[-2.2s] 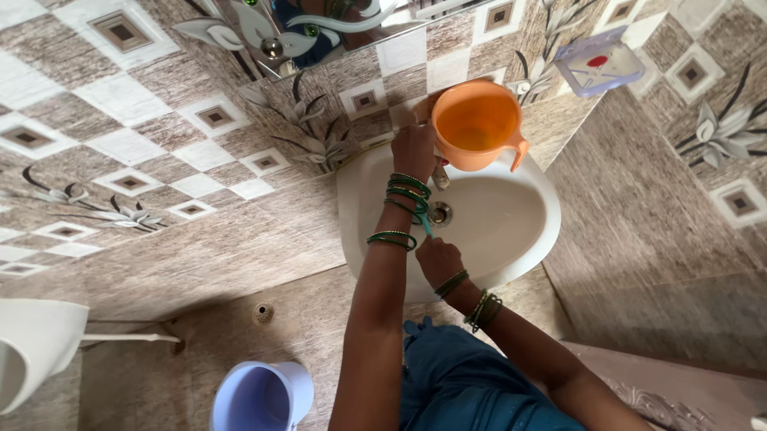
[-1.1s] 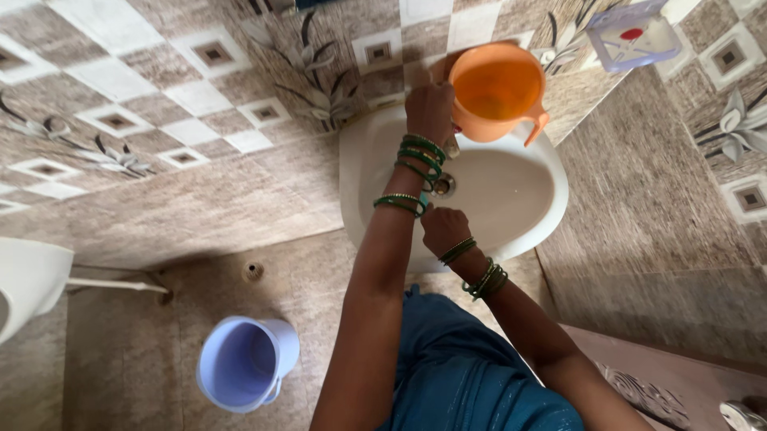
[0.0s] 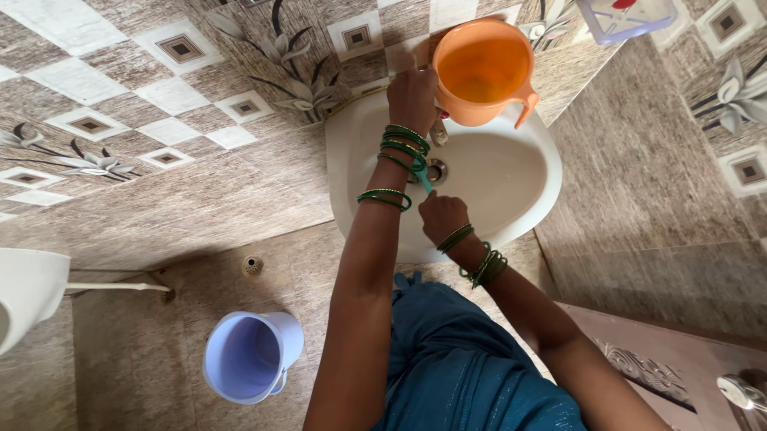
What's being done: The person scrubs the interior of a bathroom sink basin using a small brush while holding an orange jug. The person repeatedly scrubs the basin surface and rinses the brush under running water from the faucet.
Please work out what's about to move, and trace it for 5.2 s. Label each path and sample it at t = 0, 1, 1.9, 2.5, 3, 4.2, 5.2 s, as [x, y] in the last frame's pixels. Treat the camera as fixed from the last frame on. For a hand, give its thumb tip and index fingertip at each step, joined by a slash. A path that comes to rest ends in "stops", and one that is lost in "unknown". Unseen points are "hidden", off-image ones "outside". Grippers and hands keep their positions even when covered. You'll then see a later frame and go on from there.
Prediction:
teal scrub brush: [425, 182] [418, 194] [518, 165] [521, 154] [504, 148] [471, 153] [486, 151]
right hand: [433, 211]/[435, 197] [440, 213]/[433, 193] [531, 200]/[527, 201] [545, 187]/[544, 190] [533, 171]/[522, 165] [501, 173]/[499, 172] [510, 170]/[514, 165]

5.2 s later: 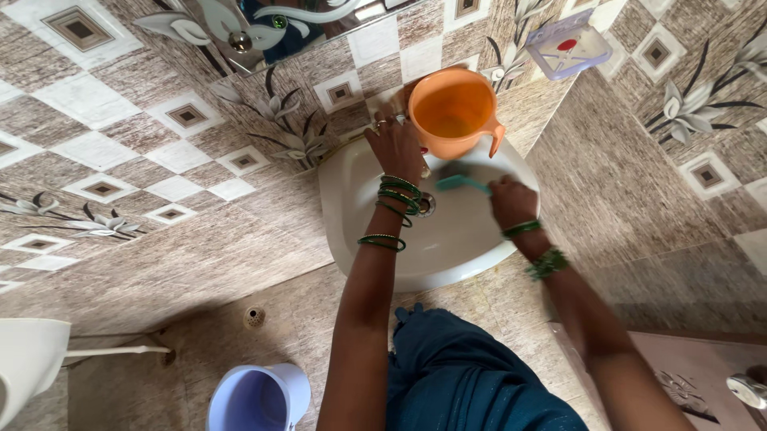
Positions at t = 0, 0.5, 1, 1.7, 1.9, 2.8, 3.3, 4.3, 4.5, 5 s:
teal scrub brush: [467, 183] [476, 181] [476, 179] [482, 182] [443, 197] [483, 188] [462, 189] [485, 182] [461, 188] [468, 185]
left hand: [411, 135]/[408, 128] [415, 143]/[408, 134] [417, 144]/[406, 130] [425, 148]/[411, 135] [418, 143]/[410, 137] [419, 147]/[410, 136] [419, 145]/[409, 135] [424, 149]/[410, 134] [422, 149]/[407, 134] [416, 146]/[406, 134]
right hand: [492, 199]/[494, 194] [498, 199]/[501, 193] [500, 199]/[500, 190] [500, 200]/[501, 192] [462, 209]/[461, 201] [505, 203]/[515, 203] [485, 205]/[487, 199] [506, 203]/[508, 195] [484, 203]/[484, 196] [492, 204]/[494, 200]

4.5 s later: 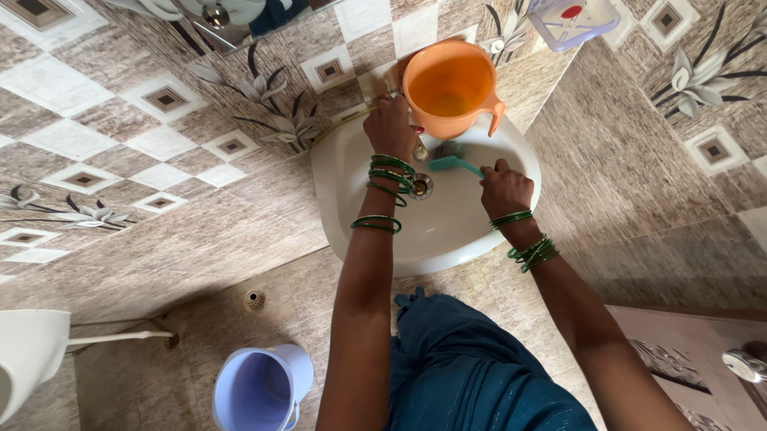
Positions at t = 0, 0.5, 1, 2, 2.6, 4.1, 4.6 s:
teal scrub brush: [460, 165] [468, 162] [492, 161] [460, 166] [446, 170] [438, 244] [477, 176]
right hand: [485, 180]/[484, 173] [492, 181]/[495, 176] [519, 181]/[520, 177] [486, 182]/[486, 181] [472, 184]/[471, 180] [478, 255]/[471, 252] [509, 190]/[498, 178]

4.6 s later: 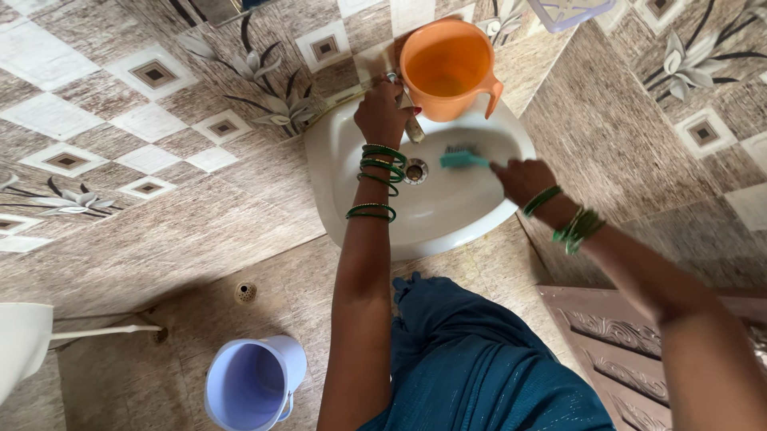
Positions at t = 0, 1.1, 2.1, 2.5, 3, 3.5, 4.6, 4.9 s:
teal scrub brush: [472, 160] [480, 162] [503, 147] [489, 199] [468, 152] [455, 178] [471, 154] [422, 153]
right hand: [505, 175]/[493, 163] [504, 178]/[499, 167] [532, 166]/[532, 159] [524, 209]/[522, 210] [496, 174]/[489, 160] [482, 189]/[480, 183] [490, 177]/[494, 173] [448, 170]/[448, 166]

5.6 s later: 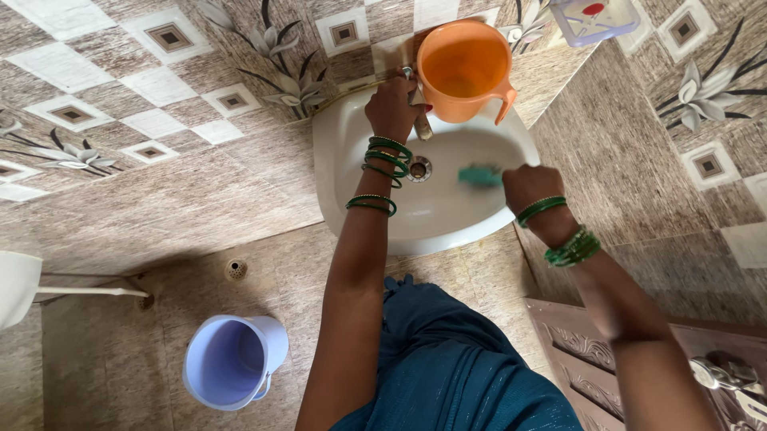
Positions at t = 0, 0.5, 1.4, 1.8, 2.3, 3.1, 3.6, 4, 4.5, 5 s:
teal scrub brush: [488, 177] [405, 200] [414, 228] [510, 182] [463, 192] [476, 149] [422, 168] [486, 143] [483, 144] [492, 147]
left hand: [431, 108]/[413, 86] [431, 109]/[413, 88] [431, 108]/[413, 88] [435, 113]/[419, 89] [436, 105]/[416, 86] [434, 107]/[417, 89] [433, 110]/[414, 88] [432, 110]/[414, 89] [430, 105]/[413, 83] [459, 91]/[467, 107]
right hand: [511, 188]/[514, 193] [418, 208]/[413, 200] [430, 240]/[424, 229] [529, 200]/[536, 199] [485, 213]/[486, 209] [502, 169]/[499, 158] [443, 178]/[434, 163] [516, 166]/[518, 151] [511, 168]/[514, 155] [509, 169]/[515, 157]

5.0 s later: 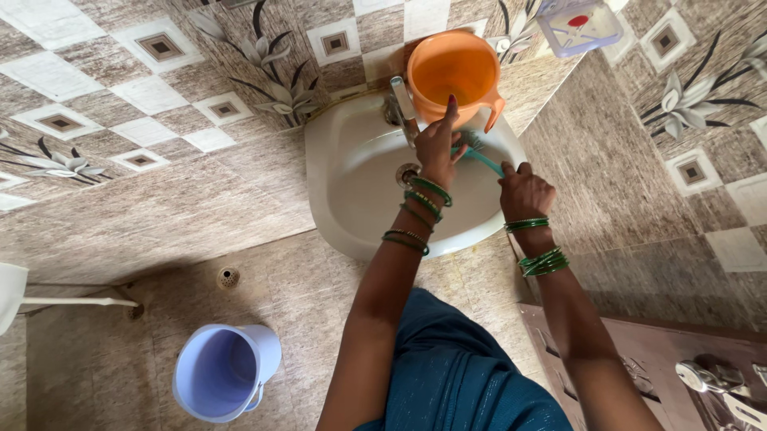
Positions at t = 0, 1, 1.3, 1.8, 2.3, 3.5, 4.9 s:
teal scrub brush: [484, 159] [476, 146] [422, 164] [467, 114] [468, 108] [453, 114] [469, 110]
orange plastic jug: [453, 78] [372, 115] [356, 130] [350, 124] [350, 117] [360, 111] [354, 115]
left hand: [450, 105]/[459, 121] [342, 157]/[341, 145] [332, 165]/[334, 164] [337, 158]/[337, 156] [340, 152]/[341, 154] [360, 145]/[352, 155] [313, 117]/[313, 122]
right hand: [501, 181]/[507, 169] [507, 157]/[507, 150] [455, 171]/[453, 164] [494, 131]/[488, 126] [498, 121]/[491, 120] [478, 136]/[476, 128] [491, 136]/[493, 127]

